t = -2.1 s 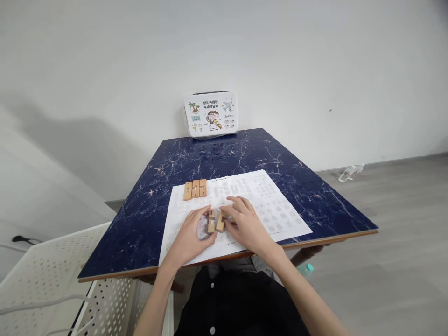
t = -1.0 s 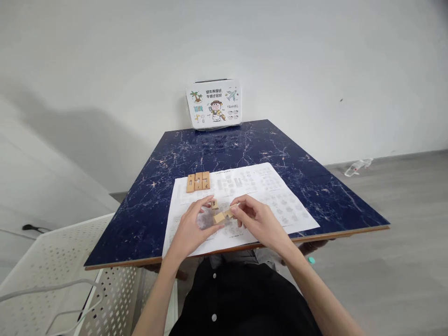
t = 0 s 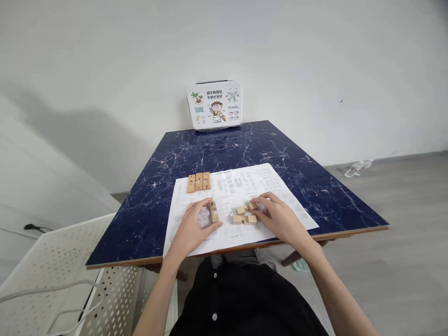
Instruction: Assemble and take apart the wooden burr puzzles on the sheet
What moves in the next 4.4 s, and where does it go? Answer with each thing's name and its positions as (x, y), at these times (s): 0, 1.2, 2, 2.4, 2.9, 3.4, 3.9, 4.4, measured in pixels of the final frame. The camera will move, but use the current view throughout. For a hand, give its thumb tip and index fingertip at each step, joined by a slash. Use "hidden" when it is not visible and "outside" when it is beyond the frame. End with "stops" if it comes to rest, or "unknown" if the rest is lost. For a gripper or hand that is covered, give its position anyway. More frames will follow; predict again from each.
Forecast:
pale wooden burr puzzle: (214, 212) hidden (222, 210) (226, 216) (228, 220) (226, 219) (221, 211) (223, 211)
pale notched wooden piece: (244, 219) (224, 211) (242, 215) (234, 214) (223, 217) (221, 214) hidden hidden
pale notched wooden piece: (246, 207) (234, 197) hidden hidden hidden hidden (239, 219) (239, 213)
left hand: (219, 221)/(212, 199) (236, 223)/(223, 189) (228, 222)/(218, 197) (231, 229)/(224, 203) (232, 235)/(229, 207) (231, 234)/(226, 206) (227, 225)/(216, 199) (229, 227)/(220, 200)
right hand: (255, 209)/(250, 204) (233, 215)/(228, 213) (242, 211)/(236, 210) (234, 218)/(230, 213) (233, 212)/(234, 213) (231, 207)/(232, 211) (248, 218)/(247, 210) (244, 214)/(242, 221)

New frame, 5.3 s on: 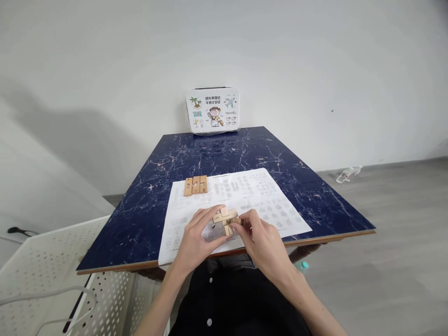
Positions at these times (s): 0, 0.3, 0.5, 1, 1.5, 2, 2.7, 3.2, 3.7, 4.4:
pale wooden burr puzzle: (225, 220) (225, 221) (226, 221) (224, 224) (222, 224) (222, 228) (246, 190) (261, 175) stops
left hand: (228, 232)/(225, 206) (228, 233)/(224, 208) (227, 233)/(226, 209) (228, 235)/(228, 212) (227, 240)/(221, 210) (224, 244)/(222, 212) (223, 230)/(215, 203) (222, 227)/(218, 210) (209, 206)/(207, 195) (210, 192)/(205, 179)
right hand: (235, 223)/(239, 225) (235, 223)/(238, 225) (235, 225)/(236, 227) (230, 229)/(231, 229) (237, 225)/(231, 213) (230, 221)/(237, 237) (254, 188)/(257, 203) (269, 172)/(272, 185) (259, 203)/(260, 212) (258, 203)/(259, 211)

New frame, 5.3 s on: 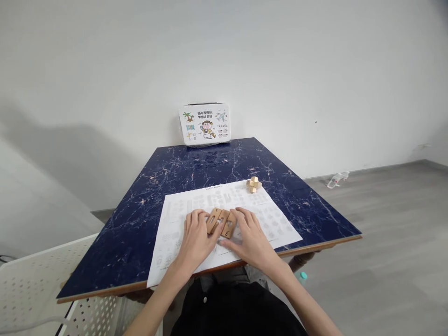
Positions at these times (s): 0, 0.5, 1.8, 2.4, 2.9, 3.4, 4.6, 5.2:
brown slotted wooden slat: (212, 219) (206, 215) (202, 213) (209, 213) (212, 217) (213, 218) (201, 236) (199, 226)
brown slotted wooden slat: (230, 224) (233, 224) (217, 223) (221, 222) (215, 222) (215, 223) (198, 237) (201, 231)
left hand: (219, 224)/(212, 217) (208, 217)/(205, 223) (203, 221)/(204, 211) (207, 226)/(210, 208) (210, 230)/(214, 209) (211, 229)/(213, 213) (193, 225)/(204, 234) (193, 216)/(203, 230)
right hand: (225, 238)/(229, 211) (228, 234)/(235, 211) (220, 228)/(219, 233) (223, 228)/(224, 239) (219, 227)/(218, 237) (216, 230)/(214, 239) (207, 235)/(206, 258) (216, 236)/(220, 214)

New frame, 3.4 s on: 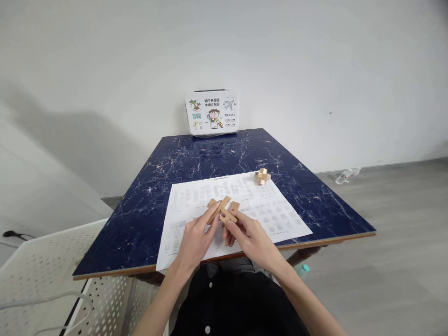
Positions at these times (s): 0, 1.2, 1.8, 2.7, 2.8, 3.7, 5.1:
brown slotted wooden slat: (221, 207) (209, 225) (207, 214) (211, 210) (212, 210) (211, 217) (206, 214)
brown notched wooden slat: (233, 208) (233, 208) (228, 218) (235, 214) (234, 211) (221, 215) (205, 214)
brown slotted wooden slat: (223, 212) (206, 225) (208, 219) (210, 216) (210, 216) (206, 214) (210, 223)
left hand: (218, 218)/(220, 202) (201, 213)/(211, 223) (200, 204)/(210, 218) (210, 209)/(216, 218) (209, 209)/(216, 219) (211, 211)/(218, 221) (200, 205)/(210, 211)
right hand: (224, 219)/(221, 228) (215, 224)/(213, 246) (222, 225)/(227, 203) (233, 226)/(238, 205) (230, 224)/(239, 200) (211, 231)/(226, 201) (214, 229)/(206, 221)

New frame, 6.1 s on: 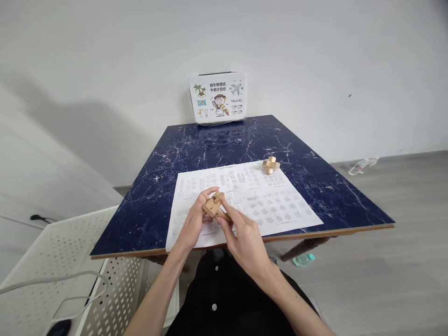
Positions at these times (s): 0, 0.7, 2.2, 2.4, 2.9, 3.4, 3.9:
brown notched wooden slat: (212, 206) (216, 208) (212, 207) (212, 212) (207, 214) (215, 211) hidden
brown slotted wooden slat: (221, 213) (209, 204) (210, 208) (210, 210) (212, 212) (211, 206) (218, 198)
left hand: (202, 194)/(218, 191) (214, 205)/(220, 195) (203, 208)/(219, 191) (203, 211)/(218, 195) (200, 212)/(211, 197) (208, 211)/(223, 197) (211, 207)/(224, 187)
right hand: (221, 219)/(217, 198) (220, 221)/(222, 203) (218, 224)/(220, 213) (218, 226)/(219, 215) (221, 223)/(222, 212) (224, 219)/(227, 209) (232, 206)/(231, 206)

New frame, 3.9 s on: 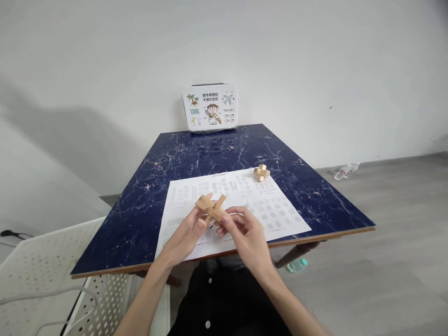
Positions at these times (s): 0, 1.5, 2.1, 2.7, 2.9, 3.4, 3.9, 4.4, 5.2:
pale wooden burr puzzle: (261, 173) (261, 173) (261, 173) (261, 173) (261, 173) (261, 173) (261, 173) (257, 172) (220, 210)
brown slotted wooden slat: (214, 208) (270, 183) (270, 183) (270, 181) (272, 180) (276, 183) stops
left hand: (204, 218)/(217, 197) (173, 220)/(174, 218) (171, 222)/(172, 218) (170, 223)/(172, 218) (170, 222)/(172, 218) (170, 222)/(172, 218) (170, 223)/(172, 219) (170, 223)/(172, 218) (208, 213)/(209, 200)
right hand: (225, 217)/(224, 216) (246, 207)/(244, 213) (245, 208)/(244, 215) (248, 205)/(247, 202) (250, 203)/(250, 200) (252, 203)/(251, 201) (241, 194)/(239, 187) (239, 184)/(239, 182) (235, 214)/(235, 220)

